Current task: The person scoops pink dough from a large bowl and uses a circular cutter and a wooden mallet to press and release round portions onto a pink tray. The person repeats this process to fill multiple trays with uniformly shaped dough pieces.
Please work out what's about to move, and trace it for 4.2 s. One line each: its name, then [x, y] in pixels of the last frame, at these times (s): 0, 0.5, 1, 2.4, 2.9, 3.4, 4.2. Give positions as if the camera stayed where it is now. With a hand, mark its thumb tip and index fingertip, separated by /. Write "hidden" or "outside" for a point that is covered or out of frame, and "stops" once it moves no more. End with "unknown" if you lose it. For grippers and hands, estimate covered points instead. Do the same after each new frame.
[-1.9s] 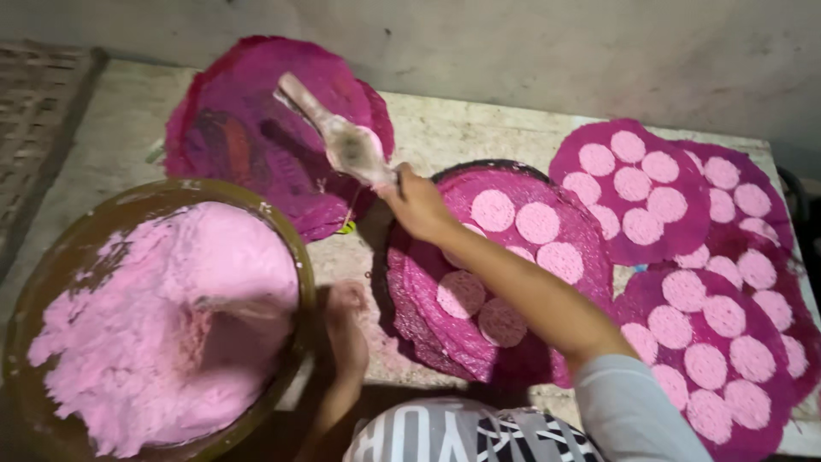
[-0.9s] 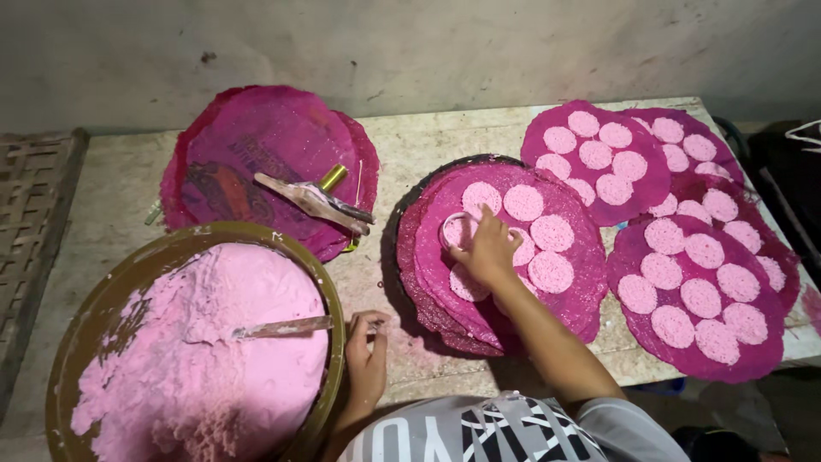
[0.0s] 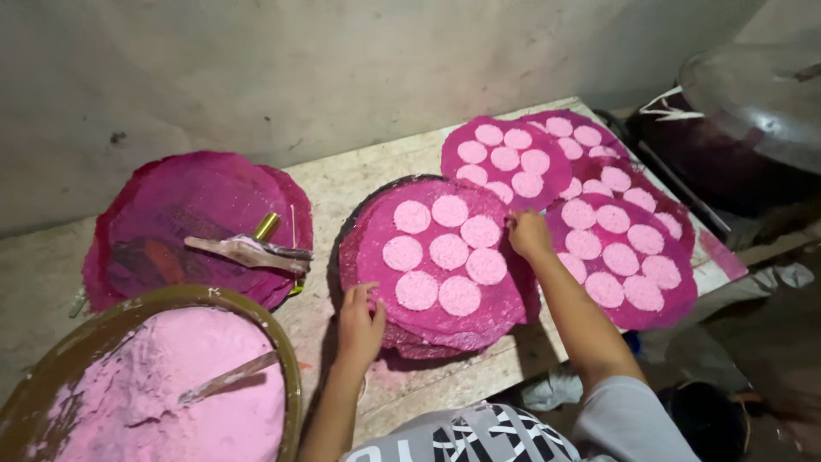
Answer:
white ring cutter: [361, 343] [355, 379] [355, 379] [355, 379] [355, 379] [340, 384] [378, 323]
magenta sheet with eight dough rounds: [445, 257] [450, 252] [479, 237] [564, 206] stops
empty magenta plastic sheet: hidden hidden [517, 299] [517, 299] [448, 267] [447, 279] [469, 230]
left hand: [380, 304]/[375, 287] [386, 277]/[360, 261] [417, 222]/[423, 215] [384, 301]/[338, 304] [378, 397]/[353, 376] [355, 405]/[350, 401] [398, 351]/[394, 346]
right hand: [510, 219]/[515, 218] [511, 214]/[514, 214] [527, 187]/[527, 187] [539, 276]/[536, 258] [506, 305]/[523, 268] [450, 357]/[438, 339] [526, 171]/[525, 177]

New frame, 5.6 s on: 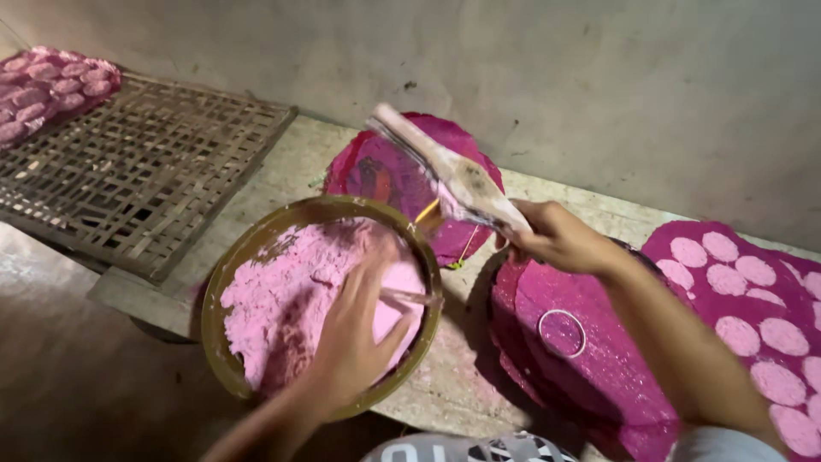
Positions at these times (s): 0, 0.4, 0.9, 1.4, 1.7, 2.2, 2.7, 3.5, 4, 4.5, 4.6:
wooden dough press with brass barrel: [462, 186] [458, 441] outside [307, 354] [184, 311] [241, 289] [232, 271] [272, 260] [275, 240] [276, 237] [282, 239]
wooden-handled dough spatula: [404, 296] [404, 296] [404, 296] [404, 296] [379, 290] [330, 293] [299, 318] [308, 272] [323, 269] [342, 289] [351, 276]
left hand: [411, 316]/[389, 259] outside/[501, 450] [389, 455]/[408, 432] [309, 434]/[319, 404] [195, 326]/[197, 318] [234, 288]/[232, 287] [217, 268]/[228, 272] [260, 275]/[261, 263] [263, 249]/[254, 217] [272, 248]/[239, 202] [273, 245]/[229, 195]
right hand: [511, 235]/[500, 234] outside/[509, 390] outside [393, 296]/[375, 247] [391, 300]/[399, 294] [350, 296]/[337, 282] [322, 335]/[305, 312] [346, 311]/[330, 275] [329, 299]/[331, 282] [351, 312]/[352, 290] [355, 297]/[352, 275]

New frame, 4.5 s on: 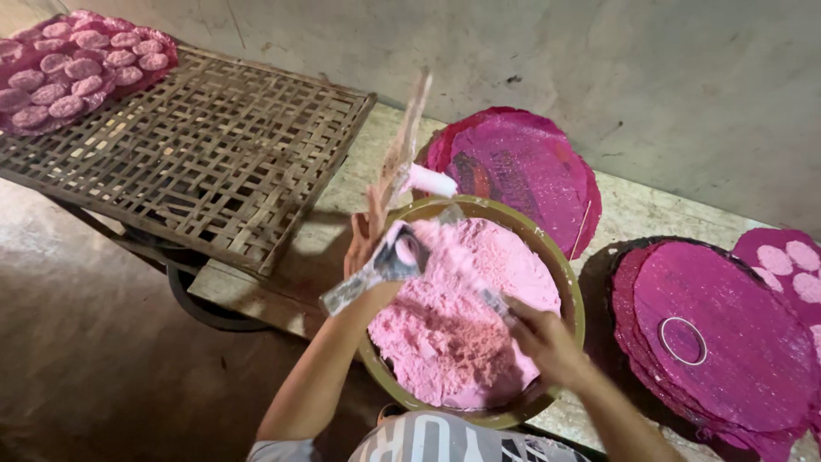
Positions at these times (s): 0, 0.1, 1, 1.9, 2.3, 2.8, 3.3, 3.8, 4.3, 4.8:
wooden dough press with brass barrel: [395, 237] [405, 241] [427, 286] [407, 278] [389, 268] [389, 272] [399, 261] [382, 218] [397, 221] [394, 220]
wooden-handled dough spatula: [490, 299] [505, 288] [561, 319] [470, 285] [492, 292] [490, 286] [453, 283] [443, 320] [456, 298] [524, 327]
left hand: [413, 255]/[387, 205] [417, 251]/[383, 198] [431, 300]/[429, 257] [419, 283]/[414, 252] [407, 280]/[395, 238] [413, 289]/[389, 229] [410, 277]/[395, 226] [389, 233]/[382, 199] [409, 216]/[382, 173] [407, 268]/[409, 251]
right hand: [510, 326]/[501, 301] [520, 312]/[506, 286] [495, 326]/[469, 289] [526, 309]/[510, 285] [545, 321]/[515, 281] [559, 315]/[524, 280] [490, 303]/[469, 280] [468, 335]/[460, 310] [466, 312]/[459, 288] [510, 291]/[522, 238]

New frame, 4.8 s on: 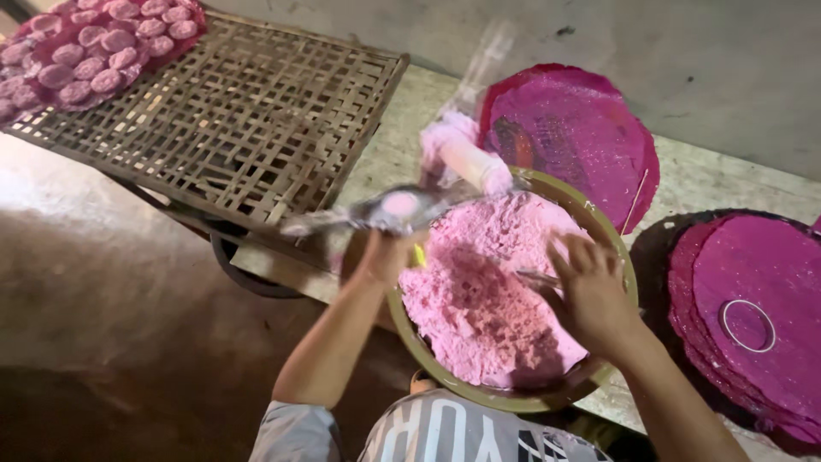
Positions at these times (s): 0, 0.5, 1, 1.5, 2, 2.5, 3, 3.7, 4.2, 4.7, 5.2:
wooden dough press with brass barrel: [417, 190] [701, 447] outside outside outside outside outside outside outside outside outside
white ring cutter: [748, 326] [748, 326] [748, 326] [780, 352] outside outside outside outside outside outside outside
left hand: [430, 240]/[433, 222] [645, 430]/[648, 401] outside [808, 375]/[817, 356] outside [800, 270]/[815, 253] [717, 255]/[742, 258] [734, 243]/[759, 252] [744, 240]/[766, 247] [782, 357]/[768, 289] [784, 336]/[786, 259]
right hand: [539, 267]/[554, 210] outside outside outside outside outside outside outside outside outside outside

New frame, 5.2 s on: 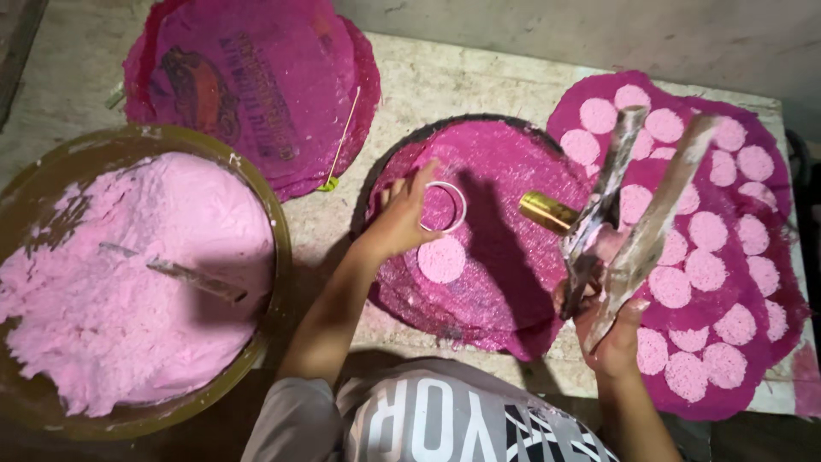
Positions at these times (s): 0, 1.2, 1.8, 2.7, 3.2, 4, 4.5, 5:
wooden dough press with brass barrel: [613, 241] [451, 186] [452, 188] [466, 169] [539, 181] [627, 238] [655, 259] [658, 278]
white ring cutter: [440, 207] [432, 211] [432, 211] [432, 211] [446, 206] [445, 206] [469, 175] [463, 171]
left hand: [445, 240]/[437, 159] [362, 127]/[379, 144] [365, 123]/[381, 140] [389, 134]/[411, 147] [436, 217]/[442, 198] [438, 238]/[459, 170] [468, 212]/[477, 137] [621, 242]/[641, 183]
right hand: [644, 307]/[579, 265] [493, 190]/[510, 221] [493, 185]/[507, 229] [507, 183]/[515, 211] [572, 223]/[539, 233] [637, 287]/[585, 281] [669, 308]/[598, 308] [662, 333]/[613, 366]

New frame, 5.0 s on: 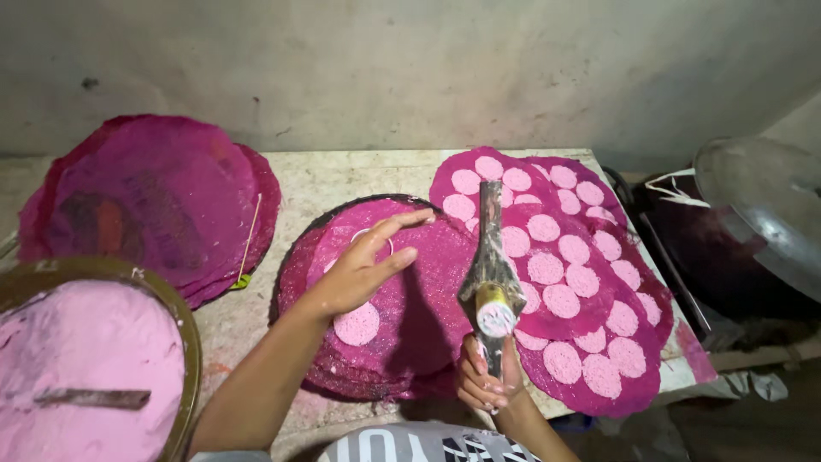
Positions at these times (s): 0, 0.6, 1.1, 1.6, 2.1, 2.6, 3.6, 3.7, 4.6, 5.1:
wooden dough press with brass barrel: [491, 285] outside outside outside outside outside outside outside outside outside
wooden-handled dough spatula: [90, 398] [90, 398] [90, 398] [90, 398] [90, 398] [90, 398] [23, 388] [33, 362] outside outside
left hand: [418, 256]/[430, 215] outside outside outside outside outside outside outside outside outside
right hand: [512, 328]/[485, 368] outside outside [158, 445]/[128, 400] outside [223, 396]/[209, 401] [9, 398]/[12, 378] [22, 375]/[26, 365] outside outside

